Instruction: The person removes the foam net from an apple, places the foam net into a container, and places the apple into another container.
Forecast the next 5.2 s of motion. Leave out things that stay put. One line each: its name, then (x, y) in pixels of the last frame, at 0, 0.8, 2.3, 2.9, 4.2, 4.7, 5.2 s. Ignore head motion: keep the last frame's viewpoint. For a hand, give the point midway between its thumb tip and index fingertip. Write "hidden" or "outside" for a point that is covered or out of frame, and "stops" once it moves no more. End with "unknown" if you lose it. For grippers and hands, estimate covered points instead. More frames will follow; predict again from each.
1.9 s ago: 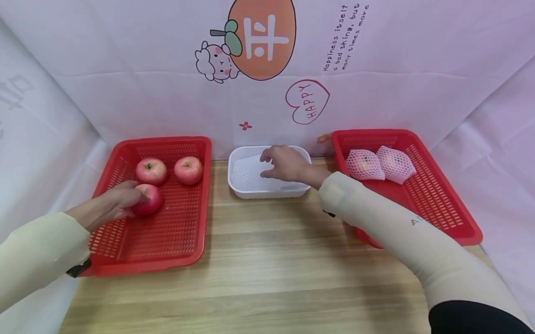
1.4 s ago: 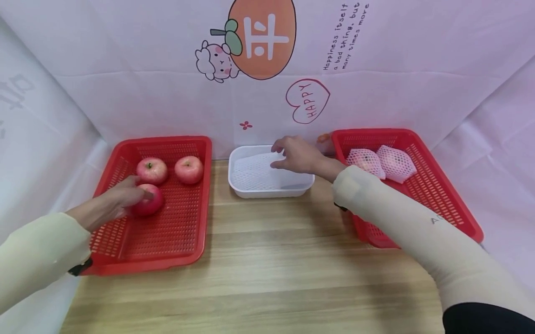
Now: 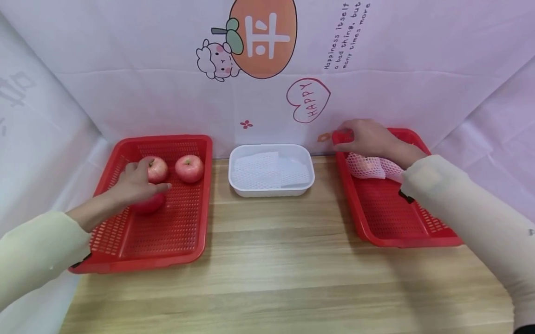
red-yellow apple: (364, 166) (364, 166) (358, 155) (355, 151) (289, 222) (280, 237) (278, 239)
white foam net: (365, 167) (365, 167) (356, 155) (352, 152) (287, 224) (276, 239) (275, 241)
left hand: (164, 172) (184, 172) (210, 184) (219, 188) (244, 209) (249, 216) (253, 218)
right hand: (340, 142) (362, 157) (358, 157) (352, 153) (290, 224) (280, 240) (279, 242)

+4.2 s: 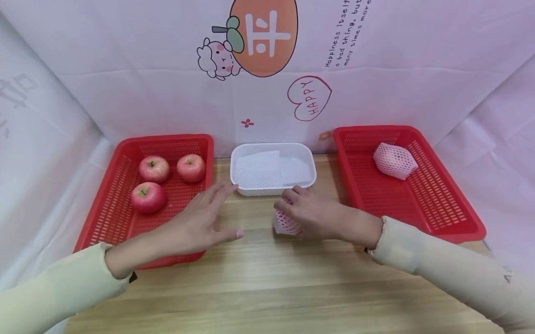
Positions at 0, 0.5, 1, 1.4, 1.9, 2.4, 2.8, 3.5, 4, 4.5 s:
red-yellow apple: (290, 220) (280, 235) (279, 237) (278, 237) (283, 234) stops
white foam net: (288, 222) (277, 237) (275, 239) (275, 239) (281, 235) stops
left hand: (245, 208) (251, 215) (254, 217) (256, 219) (259, 218) (262, 223) (264, 228) (263, 228) (267, 231) (269, 229)
right hand: (292, 222) (282, 239) (280, 241) (277, 239) (283, 235) (287, 233) (286, 235) (287, 231) (287, 228) (284, 231)

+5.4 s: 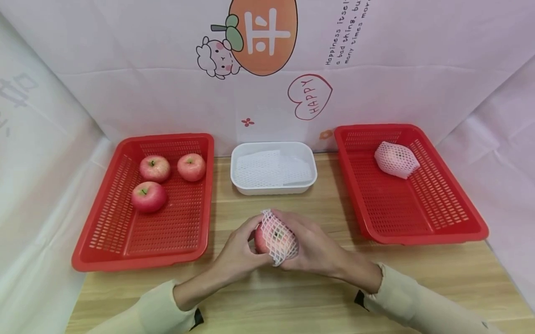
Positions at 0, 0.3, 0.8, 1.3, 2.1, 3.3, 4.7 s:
red-yellow apple: (275, 238) (273, 237) (267, 234) (263, 237) (253, 242) (206, 209) (182, 188)
white foam net: (279, 238) (278, 236) (274, 233) (274, 235) (285, 228) (290, 147) (255, 144)
left hand: (279, 235) (276, 234) (273, 233) (270, 235) (267, 239) (215, 202) (187, 177)
right hand: (279, 237) (278, 237) (283, 236) (288, 238) (309, 227) (307, 145) (267, 141)

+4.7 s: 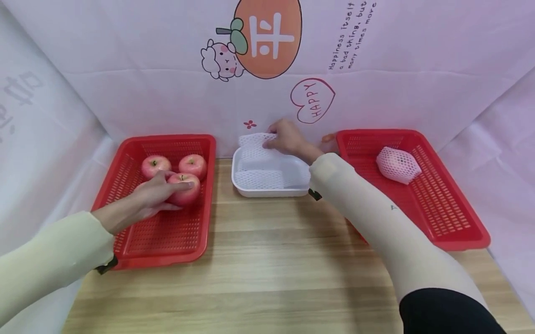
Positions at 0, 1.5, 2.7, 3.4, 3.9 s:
white foam net: (257, 146) (260, 158) stops
left hand: (188, 177) (199, 185) (192, 191) (193, 179) (196, 173)
right hand: (269, 143) (268, 145) (321, 126) (378, 127) (395, 137)

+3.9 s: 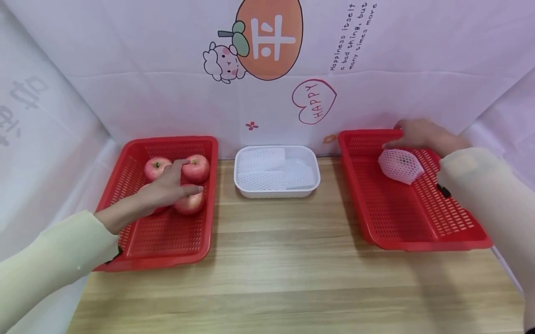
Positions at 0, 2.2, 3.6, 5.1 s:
red-yellow apple: (400, 166) (391, 163) (356, 160) (287, 240)
white foam net: (401, 167) (390, 165) (352, 161) (283, 242)
left hand: (199, 174) (236, 198) (248, 208) (264, 237)
right hand: (397, 137) (388, 161) (355, 164) (287, 245)

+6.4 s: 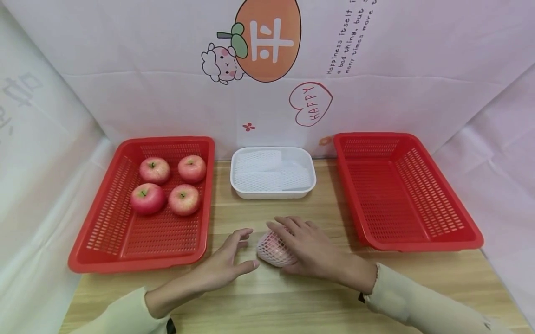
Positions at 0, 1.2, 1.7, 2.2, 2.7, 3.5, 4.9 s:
red-yellow apple: (278, 248) (284, 241) (285, 240) (284, 244) (281, 248) (275, 248) (250, 243)
white foam net: (275, 249) (280, 242) (282, 241) (280, 246) (277, 249) (275, 250) (299, 218)
left hand: (260, 246) (260, 244) (261, 243) (267, 243) (271, 247) (272, 246) (255, 237)
right hand: (279, 247) (285, 243) (286, 241) (284, 245) (281, 248) (275, 250) (313, 214)

